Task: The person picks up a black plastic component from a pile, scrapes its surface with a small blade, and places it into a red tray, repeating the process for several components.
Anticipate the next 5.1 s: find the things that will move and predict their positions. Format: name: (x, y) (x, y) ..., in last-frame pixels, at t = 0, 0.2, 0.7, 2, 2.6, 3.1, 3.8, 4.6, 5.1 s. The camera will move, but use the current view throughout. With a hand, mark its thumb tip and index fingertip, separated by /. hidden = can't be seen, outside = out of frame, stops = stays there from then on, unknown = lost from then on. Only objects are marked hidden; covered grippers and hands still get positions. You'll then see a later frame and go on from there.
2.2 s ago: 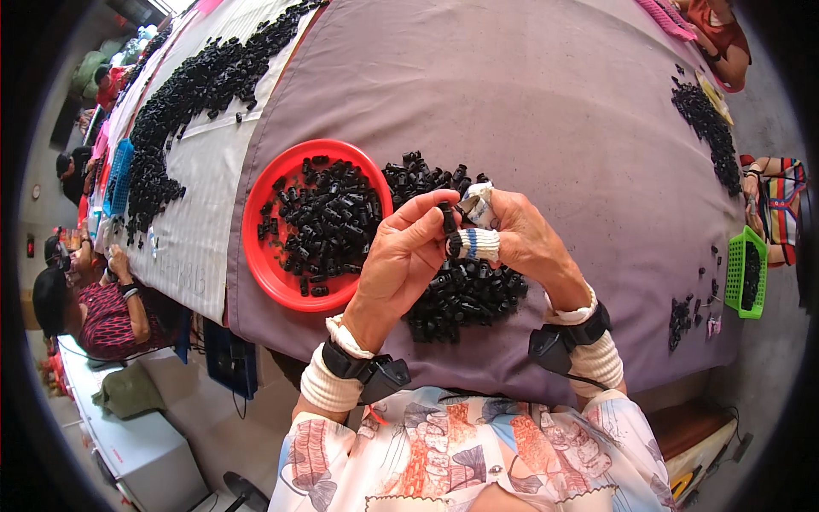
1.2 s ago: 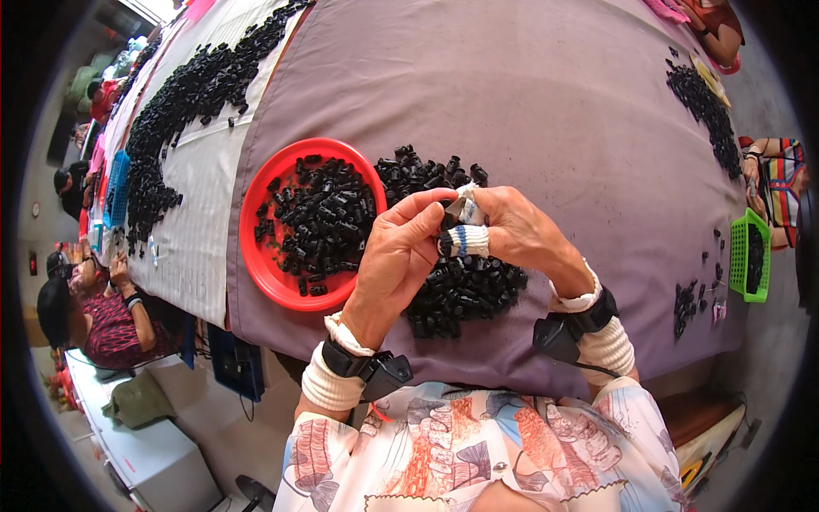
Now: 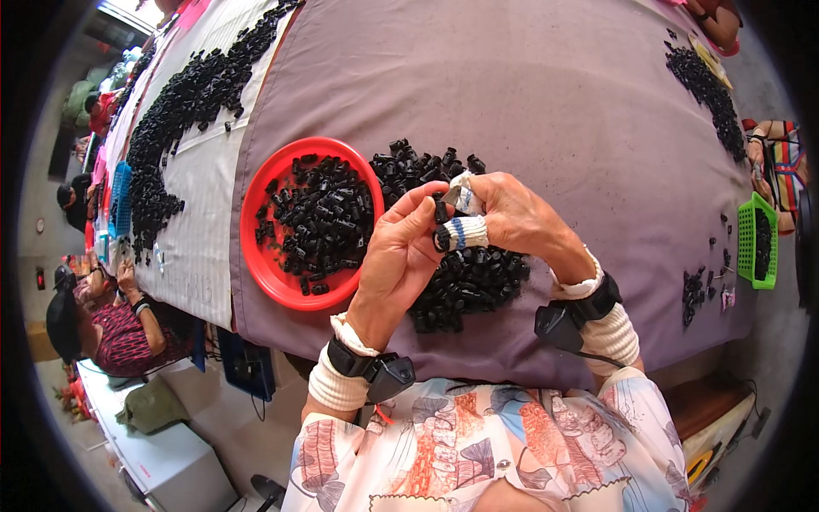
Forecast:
small metal blade: (452, 197) (449, 202) (451, 205) (456, 197) (463, 191) (453, 201) (458, 198) (483, 169) (478, 182)
left hand: (420, 199)/(440, 183) (423, 199)/(444, 185) (427, 201)/(446, 189) (420, 203)/(438, 187) (430, 201)/(445, 188) (427, 204)/(443, 189) (429, 202)/(445, 187) (313, 208)/(310, 194) (422, 279)/(418, 265)
right hand: (445, 237)/(472, 217) (446, 241)/(474, 218) (447, 240)/(475, 219) (443, 237)/(464, 220) (450, 231)/(466, 212) (449, 237)/(469, 213) (453, 234)/(473, 216) (485, 190)/(496, 197) (490, 208)/(478, 203)

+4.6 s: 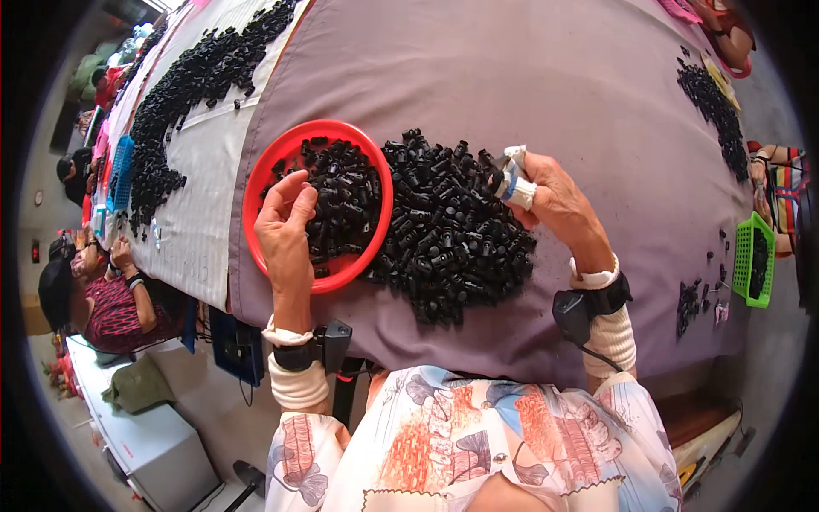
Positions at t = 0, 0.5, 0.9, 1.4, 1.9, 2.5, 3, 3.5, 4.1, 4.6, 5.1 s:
small metal blade: (498, 164) (491, 177) (486, 182) (487, 179) (486, 181) (477, 189) (470, 195) (472, 198) (468, 191) stops
black plastic component: hidden hidden (444, 233) (468, 203) (465, 198) (454, 199) (460, 208) (465, 211) (456, 201) (459, 210) (459, 210)
left hand: (324, 189)/(321, 174) (426, 269)/(423, 255) (438, 241)/(436, 222) (447, 202)/(458, 196) (441, 187)/(455, 181) (433, 190)/(451, 174) (443, 195)/(459, 179) stops
right hand: (499, 184)/(508, 192) (501, 203)/(489, 198) (485, 206)/(490, 205) (486, 202)/(479, 184) (481, 209)/(475, 190) (467, 220)/(478, 209) (465, 233)/(478, 212) (468, 236)/(483, 214) (459, 231)/(476, 214) stops

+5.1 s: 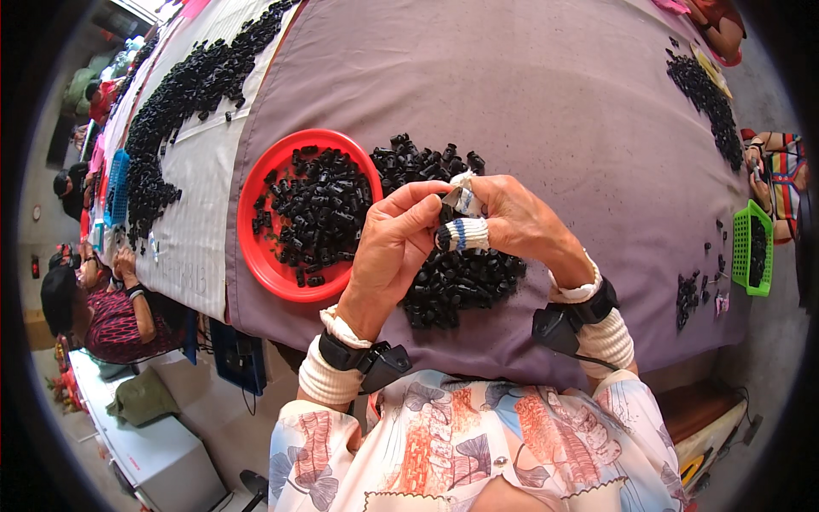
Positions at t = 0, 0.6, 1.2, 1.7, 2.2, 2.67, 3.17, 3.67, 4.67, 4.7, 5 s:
small metal blade: (452, 198) (460, 185) (458, 185) (450, 195) (451, 195) (473, 164) (476, 177) (474, 180) (457, 184) (452, 187) (441, 200)
black plastic component: (445, 212) (440, 202) (441, 207) (440, 209) (432, 202) hidden hidden hidden hidden hidden hidden
left hand: (429, 197)/(446, 183) (419, 192)/(440, 178) (424, 193)/(440, 180) (420, 193)/(438, 183) (409, 191)/(423, 179) (366, 215)/(365, 208) (443, 235)/(436, 228) (443, 239)/(436, 228) (399, 203)/(418, 184) stops
right hand: (446, 238)/(466, 214) (448, 226)/(461, 208) (440, 224)/(456, 206) (443, 231)/(457, 206) (443, 232)/(455, 211) (488, 189)/(479, 191) (482, 202)/(475, 198) (483, 202)/(480, 202) (448, 212)/(451, 198) (446, 215)/(451, 201) (434, 237)/(455, 221)

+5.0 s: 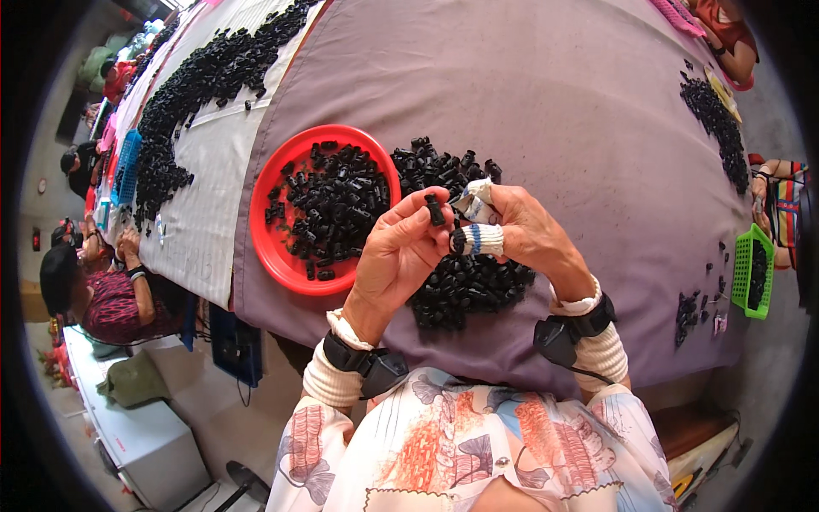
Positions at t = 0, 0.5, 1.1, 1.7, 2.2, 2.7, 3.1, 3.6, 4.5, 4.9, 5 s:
black plastic component: (435, 210) (445, 216) (449, 219) (451, 220) (450, 210) (450, 220) (450, 217) (444, 209) stops
left hand: (416, 206)/(439, 189) (427, 210)/(447, 193) (431, 207)/(454, 195) (437, 203)/(457, 194) (429, 200)/(453, 189) (434, 203)/(455, 192) (435, 203)/(454, 193) (426, 197)/(445, 188) (430, 208)/(440, 188) (424, 206)/(438, 186) (418, 203)/(432, 186)
right hand: (452, 239)/(472, 225) (454, 245)/(473, 225) (454, 241)/(472, 224) (454, 239)/(474, 220) (451, 235)/(468, 223) (448, 245)/(475, 223) (447, 241)/(471, 221) (449, 236)/(468, 217) (446, 226)/(458, 218) stops

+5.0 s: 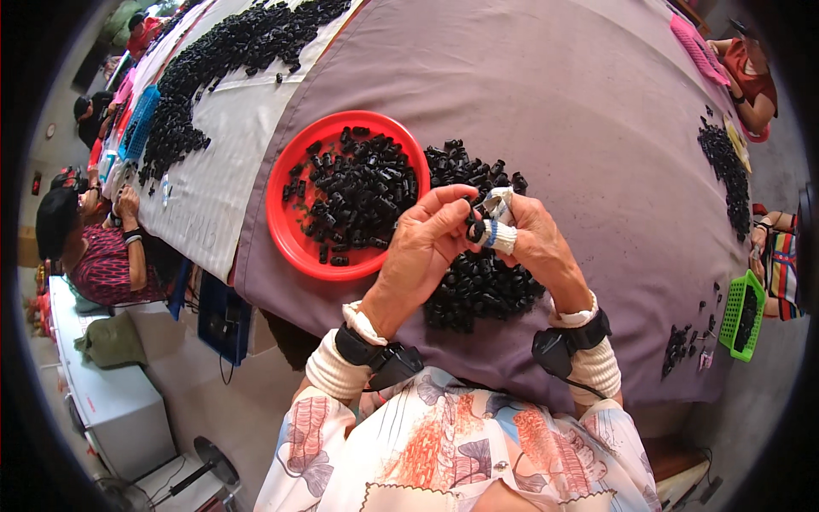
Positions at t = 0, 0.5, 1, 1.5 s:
black plastic component: (473, 214) (447, 209) (470, 221) (475, 224)
left hand: (454, 202)/(468, 187) (428, 202)/(447, 185) (454, 212)/(472, 194) (460, 212)/(474, 194)
right hand: (474, 226)/(484, 221) (468, 233)/(478, 221) (471, 242)/(488, 228) (475, 246)/(492, 231)

